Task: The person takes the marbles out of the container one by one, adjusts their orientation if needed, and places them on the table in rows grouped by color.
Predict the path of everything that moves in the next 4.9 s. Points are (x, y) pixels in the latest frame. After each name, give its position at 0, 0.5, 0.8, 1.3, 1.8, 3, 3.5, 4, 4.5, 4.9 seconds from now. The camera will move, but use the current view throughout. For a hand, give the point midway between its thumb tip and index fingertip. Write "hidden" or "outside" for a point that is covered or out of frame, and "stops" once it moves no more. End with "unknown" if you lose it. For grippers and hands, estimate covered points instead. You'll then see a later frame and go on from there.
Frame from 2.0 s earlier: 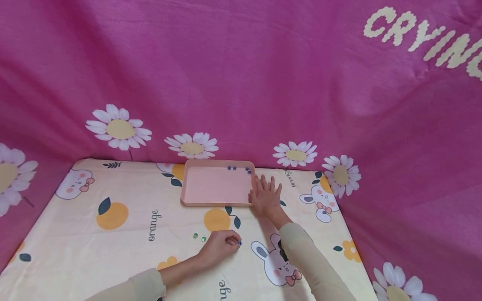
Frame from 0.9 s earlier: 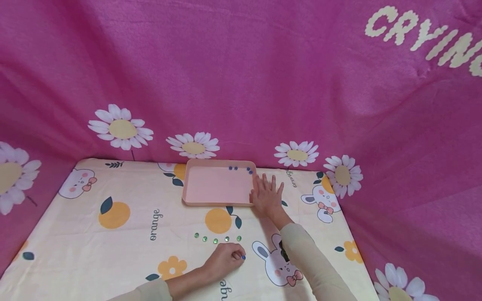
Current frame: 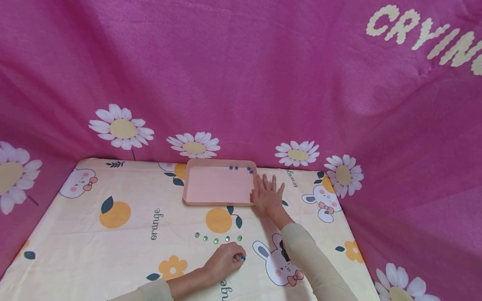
left hand: (248, 254) (248, 252) (247, 247) (240, 202) (236, 176) (234, 172) stops

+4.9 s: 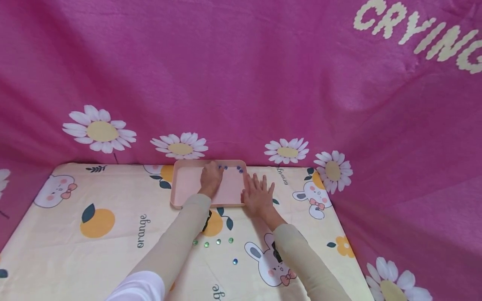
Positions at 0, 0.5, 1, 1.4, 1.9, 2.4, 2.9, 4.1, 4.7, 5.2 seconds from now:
blue glass marble: (221, 167) (221, 168) (220, 168) (219, 169) (220, 184) (221, 209) (225, 248) (221, 263) stops
left hand: (225, 168) (224, 168) (223, 168) (223, 169) (226, 184) (225, 209) (231, 245) (228, 258) stops

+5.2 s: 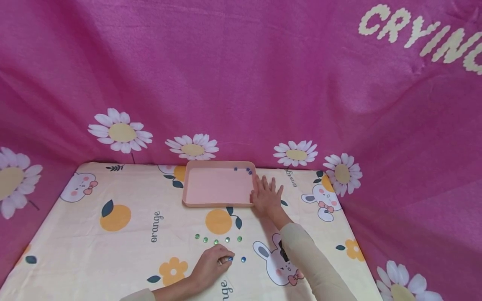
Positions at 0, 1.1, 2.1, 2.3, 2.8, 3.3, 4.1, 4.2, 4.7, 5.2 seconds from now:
left hand: (238, 253) (238, 222) (236, 179) (237, 176) (239, 171) stops

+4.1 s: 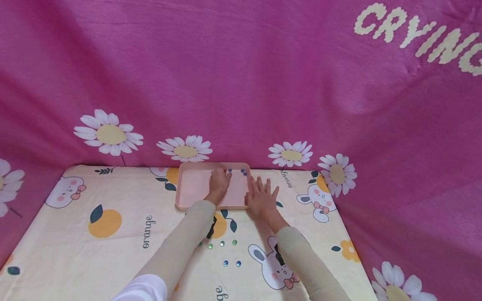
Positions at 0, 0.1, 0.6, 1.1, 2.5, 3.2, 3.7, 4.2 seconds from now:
blue glass marble: (230, 171) (230, 171) (230, 170) (230, 170) (229, 170) (224, 185) (219, 206) (215, 238)
left hand: (233, 173) (234, 172) (234, 171) (233, 171) (232, 171) (230, 183) (226, 205) (221, 234)

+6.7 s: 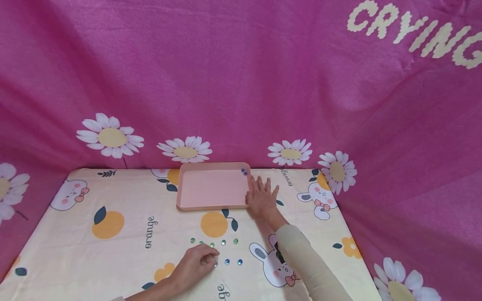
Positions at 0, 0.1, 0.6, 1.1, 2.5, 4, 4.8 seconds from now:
left hand: (223, 251) (223, 246) (227, 213) (234, 191) (247, 181) (248, 173) (249, 176)

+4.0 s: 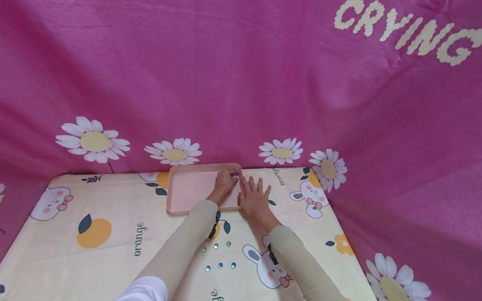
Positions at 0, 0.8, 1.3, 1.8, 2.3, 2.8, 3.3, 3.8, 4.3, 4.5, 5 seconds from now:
blue glass marble: (236, 174) (236, 175) (232, 176) (221, 182) (206, 199) (196, 230) (196, 254) (195, 265) (195, 265) (195, 265) hidden
left hand: (240, 174) (241, 177) (236, 177) (226, 181) (212, 198) (203, 227) (203, 250) (203, 261) (204, 261) (204, 261) (205, 254)

